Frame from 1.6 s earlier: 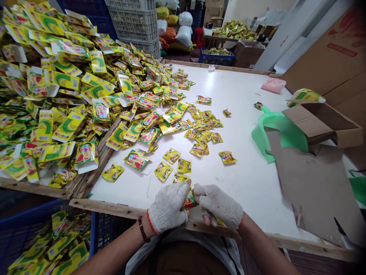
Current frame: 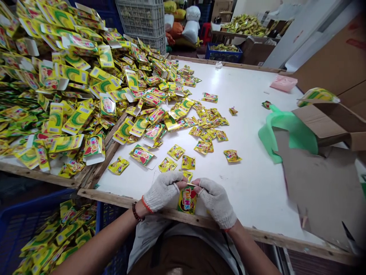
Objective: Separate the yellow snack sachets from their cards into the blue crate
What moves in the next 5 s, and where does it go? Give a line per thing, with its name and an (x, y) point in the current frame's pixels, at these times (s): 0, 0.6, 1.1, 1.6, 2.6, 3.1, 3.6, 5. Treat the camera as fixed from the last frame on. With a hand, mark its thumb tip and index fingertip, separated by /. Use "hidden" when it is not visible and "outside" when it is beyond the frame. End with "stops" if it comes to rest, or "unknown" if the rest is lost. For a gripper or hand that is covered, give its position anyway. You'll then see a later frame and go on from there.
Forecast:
yellow-green snack box: (142, 155) (142, 155) (144, 158) (186, 195) (185, 198) (182, 199) (154, 201) hidden
yellow-green snack box: hidden hidden hidden (120, 181) (120, 181) (120, 181) (141, 191) (187, 197)
left hand: (187, 183)/(187, 184) (181, 199)/(186, 202) (139, 160)/(148, 154) (186, 185)/(181, 179) (186, 184)/(185, 186) (170, 200)/(177, 186) (154, 184)/(159, 168) (186, 187)/(183, 181)
right hand: (196, 186)/(192, 184) (199, 201)/(189, 192) (151, 229)/(139, 219) (192, 191)/(192, 179) (193, 186)/(188, 183) (196, 194)/(189, 187) (161, 206)/(151, 198) (196, 186)/(192, 175)

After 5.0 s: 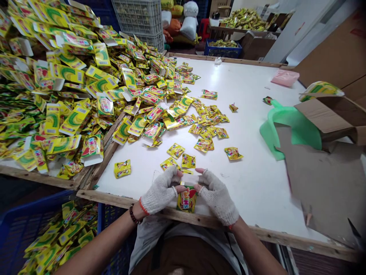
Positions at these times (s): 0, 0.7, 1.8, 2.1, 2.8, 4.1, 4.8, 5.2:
yellow-green snack box: (186, 197) (185, 198) (183, 197) (108, 241) hidden hidden hidden hidden
yellow-green snack box: (152, 132) (152, 132) (152, 132) (155, 132) (185, 191) (182, 199) hidden hidden
yellow-green snack box: (155, 114) (155, 114) (155, 114) (155, 114) (155, 114) (155, 114) (151, 118) (184, 171)
left hand: (186, 187)/(183, 181) (183, 188)/(185, 189) (175, 184)/(176, 181) (155, 139)/(147, 130) (181, 186)/(175, 174) (181, 187)/(179, 192) (157, 124)/(148, 118) (183, 180)/(177, 164)
right hand: (197, 185)/(192, 174) (195, 188)/(189, 187) (198, 194)/(189, 183) (150, 220)/(142, 206) (193, 191)/(194, 175) (191, 189)/(184, 187) (139, 238)/(132, 218) (191, 177)/(196, 165)

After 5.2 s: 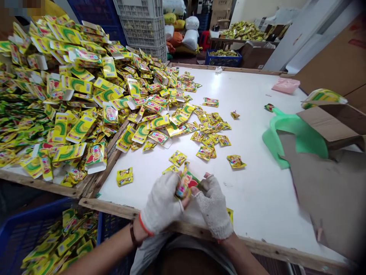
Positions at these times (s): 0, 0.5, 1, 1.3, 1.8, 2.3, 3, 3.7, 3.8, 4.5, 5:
yellow-green snack box: (186, 184) (190, 210) (189, 213) (189, 212) (178, 189) hidden hidden hidden hidden hidden hidden
yellow-green snack box: (159, 137) (159, 137) (159, 137) (159, 137) (160, 139) (174, 155) (182, 208) (180, 204) stops
small yellow snack sachet: (190, 170) (190, 170) (190, 170) (190, 170) (190, 170) (190, 170) (190, 170) (202, 179) (200, 182) (199, 179) (198, 177)
left hand: (186, 189)/(180, 173) (186, 199)/(187, 197) (188, 193)/(187, 196) (185, 197)/(184, 202) (159, 149)/(168, 145) (177, 161)/(176, 151) (183, 198)/(187, 200) (176, 153)/(177, 155) (175, 155)/(177, 154) (69, 176)/(78, 172) (115, 136)/(111, 133)
right hand: (194, 187)/(198, 174) (197, 201)/(195, 196) (197, 196)/(191, 193) (197, 200)/(189, 198) (189, 187)/(185, 181) (192, 192)/(195, 175) (196, 168)/(193, 164) (207, 171)/(200, 168) (205, 174)/(201, 177) unknown

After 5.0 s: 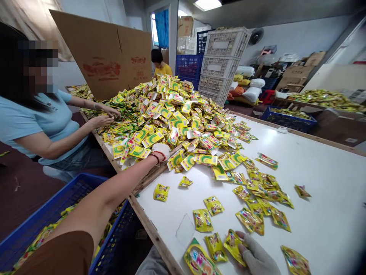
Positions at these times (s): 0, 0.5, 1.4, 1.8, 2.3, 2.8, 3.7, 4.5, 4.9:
yellow-green snack box: (200, 261) (200, 261) (200, 261) (200, 261) (200, 261) (204, 274) (210, 268) (215, 269) (220, 274)
small yellow snack sachet: (235, 246) (238, 245) (240, 249) (243, 242) (238, 259) outside outside hidden hidden
small green-yellow snack sachet: hidden hidden (183, 160) (228, 223) (229, 241) (242, 266) hidden hidden hidden
left hand: (170, 153)/(168, 150) (168, 152)/(167, 149) (182, 162)/(180, 163) (228, 232)/(225, 223) (235, 256)/(232, 235) outside/(212, 266) outside/(218, 257) (205, 270)/(221, 256) outside/(233, 255)
right hand: (240, 241)/(233, 234) (242, 242)/(234, 236) (244, 245)/(236, 241) (246, 238)/(241, 236) (244, 259)/(236, 250) outside/(243, 265) outside outside outside

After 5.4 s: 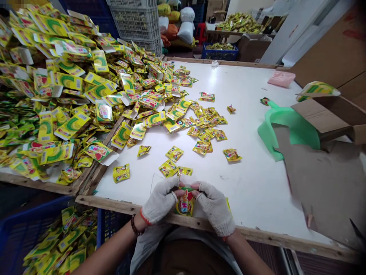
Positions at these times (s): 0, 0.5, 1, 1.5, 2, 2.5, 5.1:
yellow-green snack box: (185, 201) (185, 201) (185, 201) (93, 252) hidden hidden hidden
yellow-green snack box: (138, 131) (138, 131) (138, 131) (136, 132) (168, 175) (189, 194) hidden
yellow-green snack box: (156, 119) (156, 119) (156, 119) (156, 119) (156, 119) (156, 119) (182, 179)
left hand: (184, 191)/(184, 190) (185, 183)/(184, 191) (183, 194)/(186, 196) (141, 133)/(136, 127) (162, 159)/(166, 162) (186, 187)/(180, 181) (184, 182)/(183, 172)
right hand: (195, 191)/(191, 187) (193, 187)/(187, 186) (195, 198)/(187, 190) (142, 236)/(134, 219) (180, 178)/(171, 164) (195, 193)/(197, 183) (192, 186)/(182, 176)

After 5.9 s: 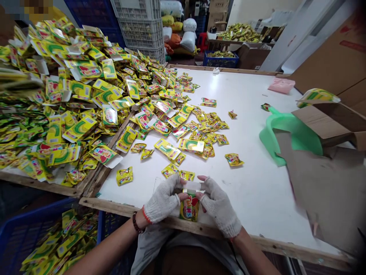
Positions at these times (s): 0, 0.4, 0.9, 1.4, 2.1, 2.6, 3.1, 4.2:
yellow-green snack box: (190, 204) (190, 206) (189, 206) (188, 208) (187, 206) (186, 207) (109, 270) hidden
yellow-green snack box: (168, 149) (168, 149) (168, 149) (168, 149) (168, 149) (168, 149) (170, 151) (153, 175)
left hand: (188, 194)/(187, 187) (190, 190)/(189, 193) (186, 198)/(190, 196) (184, 206)/(192, 204) (183, 203)/(189, 202) (183, 207)/(192, 207) (164, 151)/(173, 146) (183, 193)/(186, 180)
right hand: (199, 192)/(195, 181) (197, 192)/(190, 190) (197, 199)/(189, 196) (201, 212)/(190, 199) (202, 215)/(191, 194) (202, 211)/(191, 197) outside/(114, 250) (195, 193)/(192, 187)

